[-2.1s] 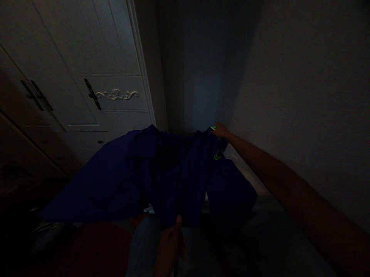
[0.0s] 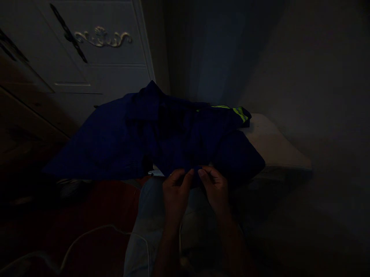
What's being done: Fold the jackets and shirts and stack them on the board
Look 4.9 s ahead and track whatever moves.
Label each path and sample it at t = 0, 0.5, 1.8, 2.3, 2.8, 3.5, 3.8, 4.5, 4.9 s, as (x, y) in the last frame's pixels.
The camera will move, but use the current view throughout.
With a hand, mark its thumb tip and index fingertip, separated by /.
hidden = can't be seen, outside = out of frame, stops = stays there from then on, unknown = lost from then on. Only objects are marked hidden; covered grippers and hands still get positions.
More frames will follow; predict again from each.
left hand: (193, 171)/(192, 178) (191, 170)/(191, 174) (197, 173)/(196, 177) (192, 171)/(192, 175) (190, 170)/(187, 180) (194, 172)/(190, 183) (189, 170)/(186, 183) (189, 174)/(191, 182) (186, 176)/(187, 186)
right hand: (200, 170)/(196, 171) (201, 170)/(197, 171) (201, 177)/(200, 171) (196, 172)/(193, 170) (196, 172)/(194, 175) (198, 172)/(195, 172) (197, 172)/(193, 174) (194, 174)/(192, 170) (192, 173)/(189, 171)

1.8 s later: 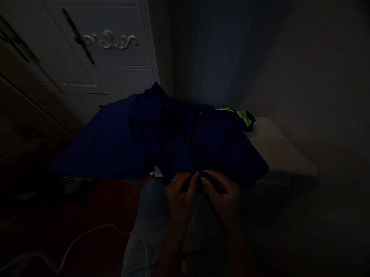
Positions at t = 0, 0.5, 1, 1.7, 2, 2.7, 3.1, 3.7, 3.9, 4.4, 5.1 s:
left hand: (198, 175)/(198, 179) (194, 173)/(194, 177) (191, 172)/(188, 182) (196, 174)/(191, 185) (190, 172)/(188, 185) (191, 176)/(192, 184) (187, 178)/(188, 188) (189, 179)/(188, 188) (189, 180)/(189, 190) (193, 177)/(195, 181) (199, 181)/(199, 188)
right hand: (203, 179)/(202, 173) (198, 174)/(195, 172) (198, 174)/(195, 177) (200, 175)/(197, 175) (198, 175)/(195, 176) (196, 176)/(194, 172) (194, 175)/(191, 173) (198, 174)/(193, 173) (196, 178)/(195, 175) (200, 175)/(196, 173) (204, 178)/(200, 177)

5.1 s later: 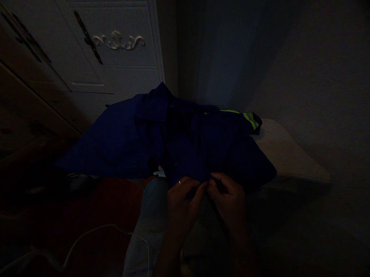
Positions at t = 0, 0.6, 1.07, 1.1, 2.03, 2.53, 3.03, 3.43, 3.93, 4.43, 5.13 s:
left hand: (205, 184)/(204, 191) (199, 181)/(195, 195) (207, 188)/(206, 192) (207, 188)/(206, 192) (201, 184)/(199, 193) (200, 182)/(201, 187) (199, 182)/(199, 188) (199, 182)/(198, 186) (200, 182)/(198, 187) (182, 176)/(182, 175) (191, 171)/(184, 165)
right hand: (210, 180)/(205, 179) (208, 184)/(203, 182) (209, 186)/(207, 185) (209, 186)/(206, 186) (204, 182)/(203, 180) (203, 180)/(200, 178) (202, 179)/(200, 179) (202, 177)/(199, 177) (202, 175)/(199, 179) unknown

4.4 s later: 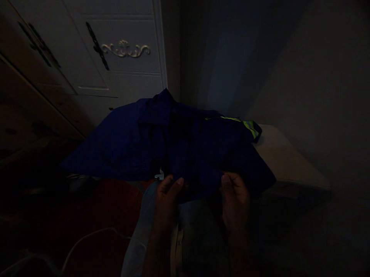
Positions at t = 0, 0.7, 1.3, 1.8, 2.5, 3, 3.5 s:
left hand: (184, 179)/(183, 179) (192, 175)/(185, 168) (222, 186)/(213, 180) (210, 174)/(201, 175) (218, 182)/(204, 175) (215, 178)/(197, 172) (213, 179)/(205, 181)

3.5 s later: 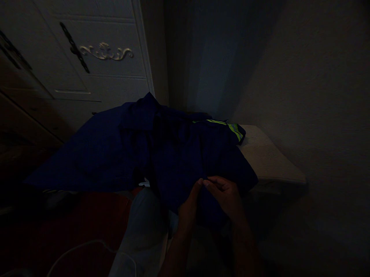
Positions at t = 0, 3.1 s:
left hand: (198, 184)/(192, 186) (195, 181)/(191, 179)

